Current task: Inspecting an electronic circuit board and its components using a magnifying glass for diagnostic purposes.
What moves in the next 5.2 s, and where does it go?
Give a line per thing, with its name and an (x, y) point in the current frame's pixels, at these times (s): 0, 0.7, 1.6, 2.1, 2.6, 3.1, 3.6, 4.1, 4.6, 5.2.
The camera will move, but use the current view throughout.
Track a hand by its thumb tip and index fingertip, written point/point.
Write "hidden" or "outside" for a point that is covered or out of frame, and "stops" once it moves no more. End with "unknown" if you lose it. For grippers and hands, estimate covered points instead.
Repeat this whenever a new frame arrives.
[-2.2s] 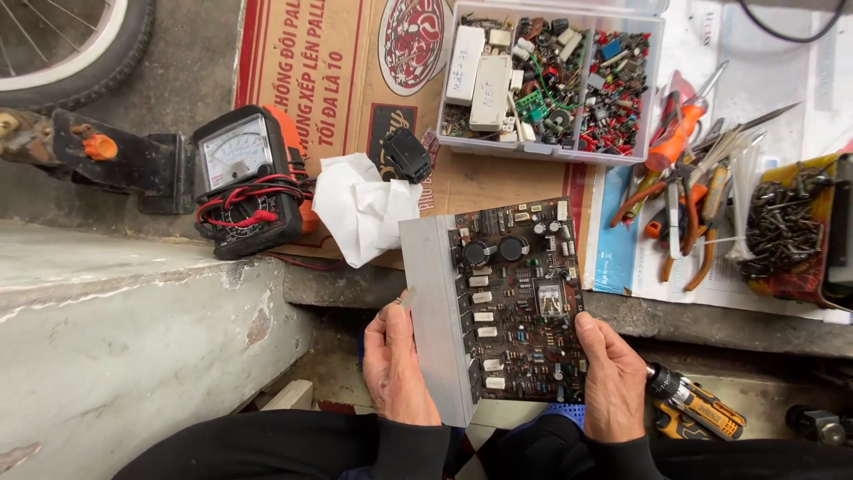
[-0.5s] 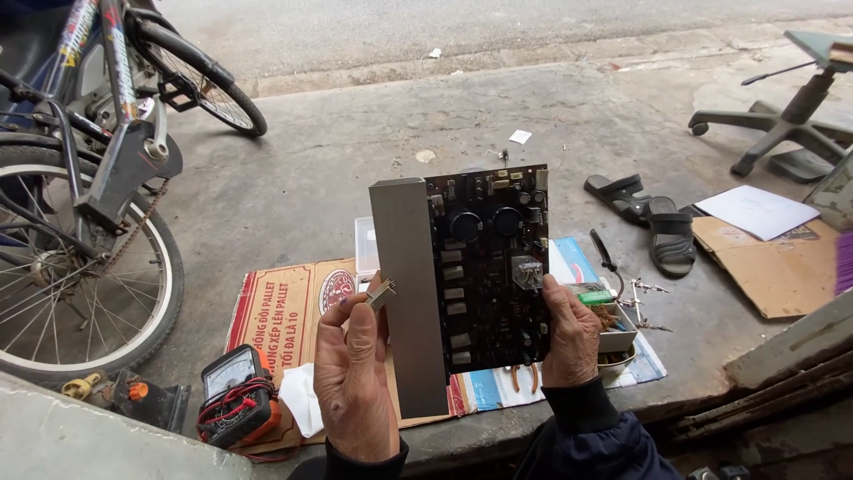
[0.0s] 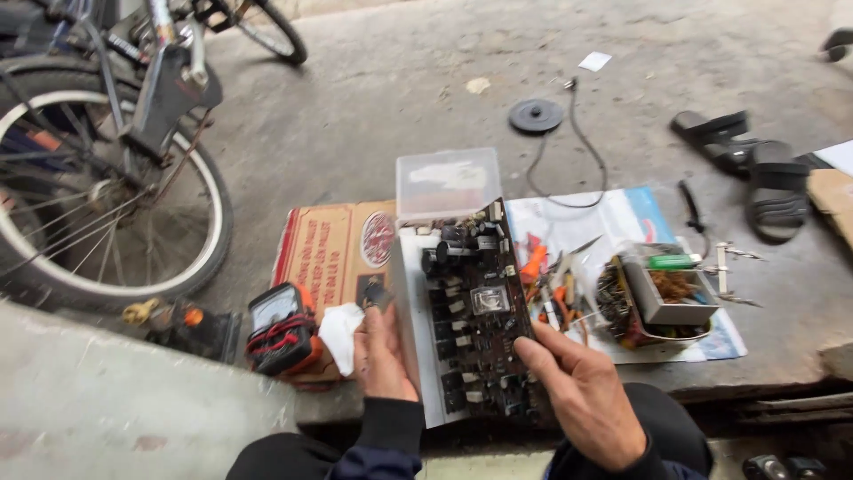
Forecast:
circuit board with aluminium heatsink: (473, 320) (465, 368) (467, 375) (473, 371) (472, 370) (469, 368) (465, 356) (468, 353) (471, 357) (486, 363)
small clear-cased relay with metal pins: (372, 296) hidden (404, 357) (414, 357) (416, 357) (416, 352) (415, 342) (418, 340) (408, 339) (429, 355)
left hand: (371, 315)/(380, 317) (428, 413)/(445, 413) (394, 365)/(397, 364) (407, 365)/(404, 361) (412, 363)/(405, 348) (410, 362)/(410, 349) (411, 351)/(404, 341) (413, 345)/(406, 339) (402, 344)/(396, 338) (420, 360)/(423, 346)
right hand: (522, 347)/(515, 321) (399, 421)/(430, 382) (517, 391)/(521, 375) (528, 389)/(534, 374) (532, 391)/(535, 370) (522, 397)/(530, 379) (511, 389)/(523, 381) (513, 381)/(515, 383) (518, 377)/(526, 366) (516, 377)/(530, 360)

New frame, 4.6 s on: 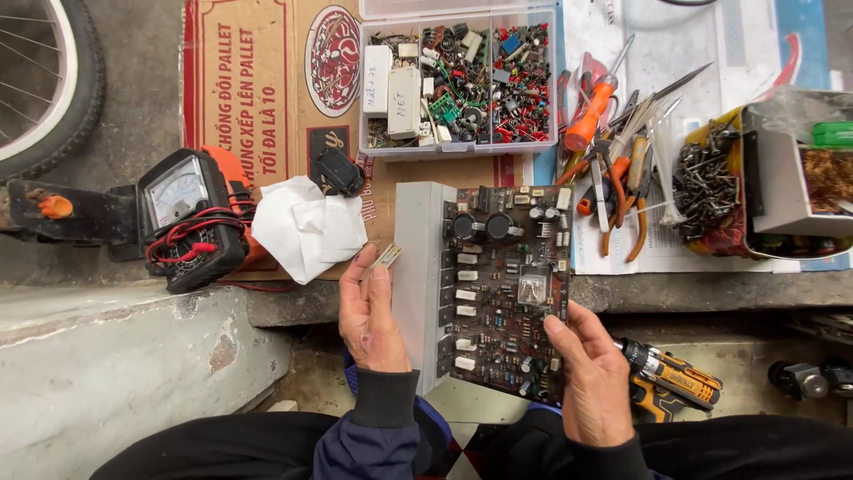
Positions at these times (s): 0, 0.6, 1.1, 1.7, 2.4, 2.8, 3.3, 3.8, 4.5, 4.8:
circuit board with aluminium heatsink: (481, 292) (502, 297) (445, 327) (437, 342) (479, 325) (479, 325) (475, 312) (413, 320) (390, 323) (389, 324)
small clear-cased relay with metal pins: (386, 257) (419, 264) (385, 279) (375, 320) (501, 385) (590, 373) (551, 353) (511, 352) (460, 360) (459, 360)
left hand: (375, 272)/(368, 252) (407, 272)/(411, 249) (368, 292)/(376, 263) (359, 333)/(369, 299) (480, 391)/(485, 349) (504, 387)/(469, 324) (463, 296)/(432, 265) (355, 311)/(338, 279) (331, 305)/(320, 273) (317, 304)/(315, 284)
right hand: (550, 324)/(558, 295) (553, 344)/(575, 308) (480, 364)/(491, 323) (482, 390)/(489, 346) (524, 428)/(524, 362) (600, 386)/(593, 340) (560, 357)/(557, 327) (514, 355)/(516, 329) (462, 357)/(469, 338) (458, 359)/(465, 338)

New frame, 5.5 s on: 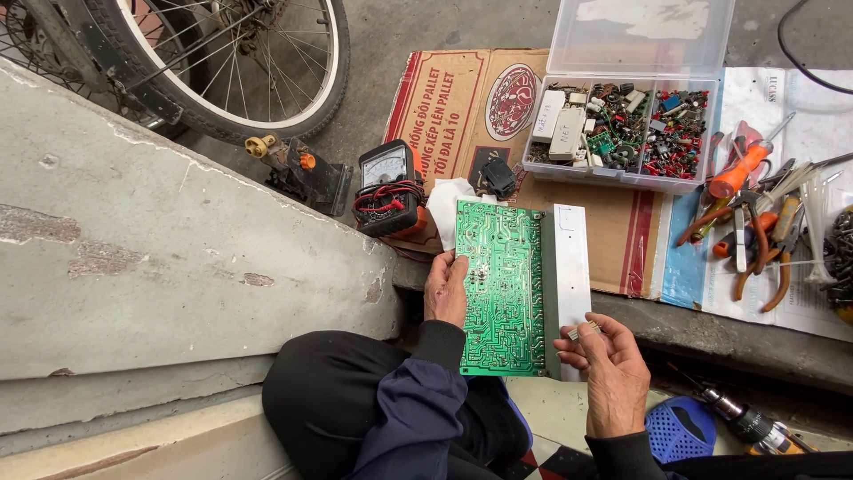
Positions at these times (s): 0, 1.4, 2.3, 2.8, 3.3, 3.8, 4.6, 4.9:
right hand: (583, 325)/(588, 315) (581, 324)/(585, 314) (581, 325)/(586, 315) (583, 329)/(588, 303) (596, 335)/(594, 302) stops

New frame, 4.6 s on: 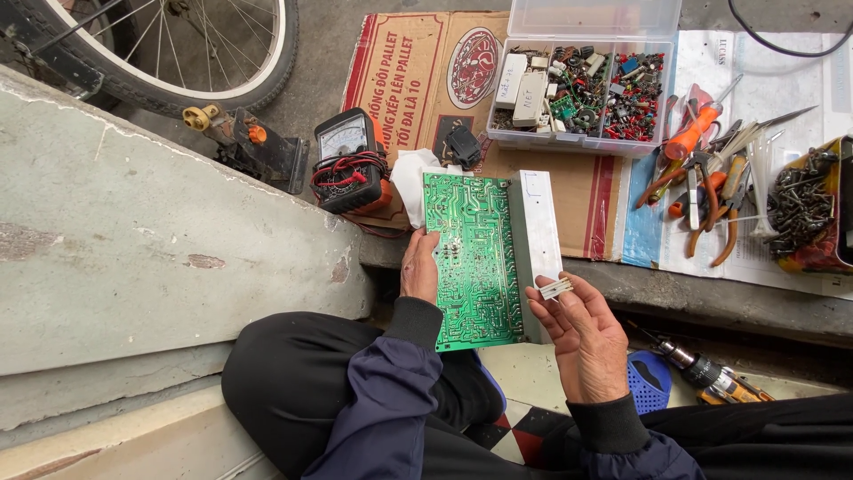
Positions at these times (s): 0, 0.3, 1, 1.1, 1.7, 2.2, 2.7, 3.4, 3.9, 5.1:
circuit board with aluminium heatsink: (493, 260) (494, 260) (495, 261) (495, 260) (495, 260) (498, 260) (504, 264) (501, 265) (500, 261) (515, 253)
small clear-cased relay with metal pins: (556, 288) (556, 289) (552, 290) (552, 290) (547, 291) (546, 293) (544, 298) (538, 299) (537, 294) (531, 273)
left hand: (431, 237)/(434, 226) (432, 237)/(431, 225) (432, 236)/(428, 224) (432, 237)/(428, 224) (432, 237)/(439, 229) (438, 236)/(444, 227) (446, 234)/(450, 231) (447, 232)/(448, 234) (440, 232)/(445, 238) (465, 219)/(465, 222)
right hand: (565, 298)/(562, 277) (565, 298)/(561, 277) (562, 298)/(557, 278) (562, 297)/(557, 277) (558, 297)/(553, 279) (558, 298)/(552, 279) (554, 300)/(548, 285) (549, 299)/(541, 286) (548, 293)/(540, 281) (537, 274)/(541, 263)

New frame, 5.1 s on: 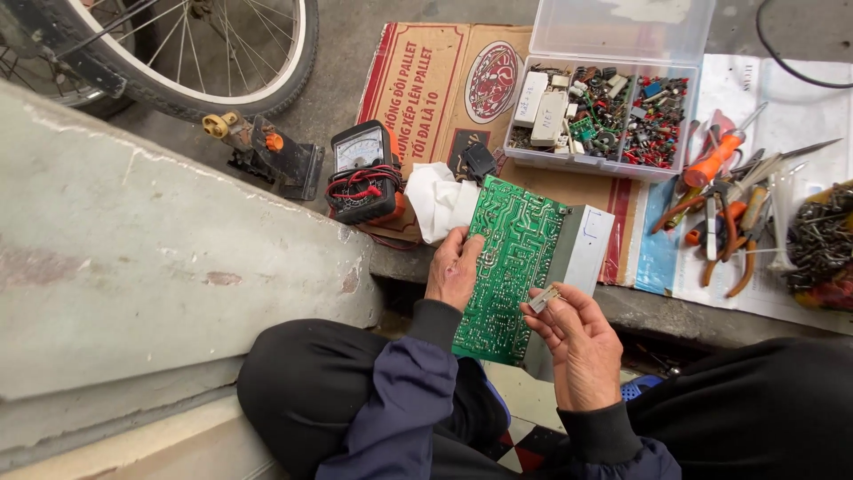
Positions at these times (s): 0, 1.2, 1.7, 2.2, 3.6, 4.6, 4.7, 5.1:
small clear-cased relay with metal pins: (544, 299) (567, 323) (567, 321) (568, 321) (565, 320) (588, 321) stops
left hand: (478, 238)/(478, 240) (496, 252)/(497, 235) (493, 251)/(495, 232) (494, 251)/(495, 233) (491, 251)/(493, 228) (470, 243)/(469, 212) stops
right hand: (550, 301)/(554, 289) (575, 335)/(583, 310) (571, 330)/(578, 308) (570, 330)/(576, 308) (568, 331)/(578, 308) (576, 328)/(598, 314) stops

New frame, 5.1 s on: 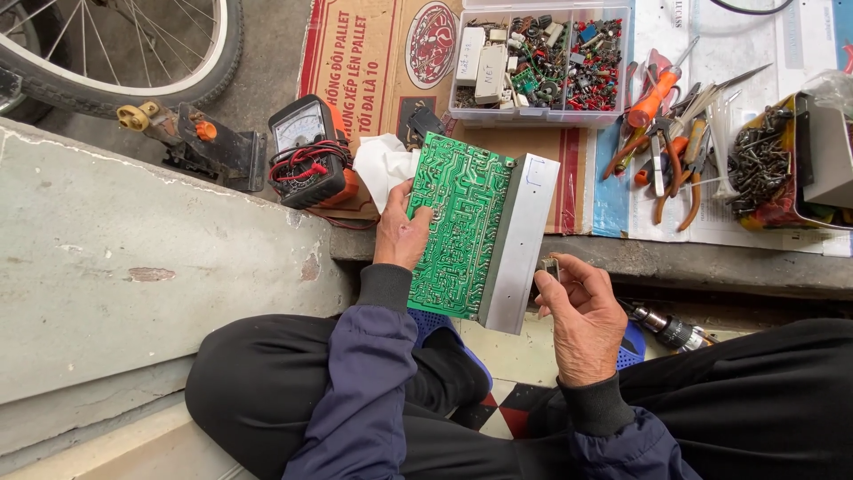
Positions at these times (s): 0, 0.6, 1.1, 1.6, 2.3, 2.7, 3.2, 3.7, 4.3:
circuit board with aluminium heatsink: (478, 232) (455, 237) (451, 235) (451, 237) (446, 228) stops
small clear-cased relay with metal pins: (549, 269) (544, 266) (547, 265) (564, 266) (528, 291) (549, 245) (551, 238) (607, 231) (683, 263)
left hand: (425, 212)/(416, 180) (405, 209)/(401, 188) (410, 207)/(396, 184) (421, 191)/(410, 174) (518, 281)/(535, 268) (541, 240)/(551, 229) (543, 238)/(551, 224) (598, 232)/(606, 216) (689, 254)/(704, 248)
right hand: (540, 274)/(557, 258) (537, 278)/(554, 254) (546, 282)/(575, 248) (559, 285)/(589, 250) (603, 312)/(632, 259) outside (669, 208)/(678, 175) (652, 191)/(683, 158) (685, 460)/(699, 450)

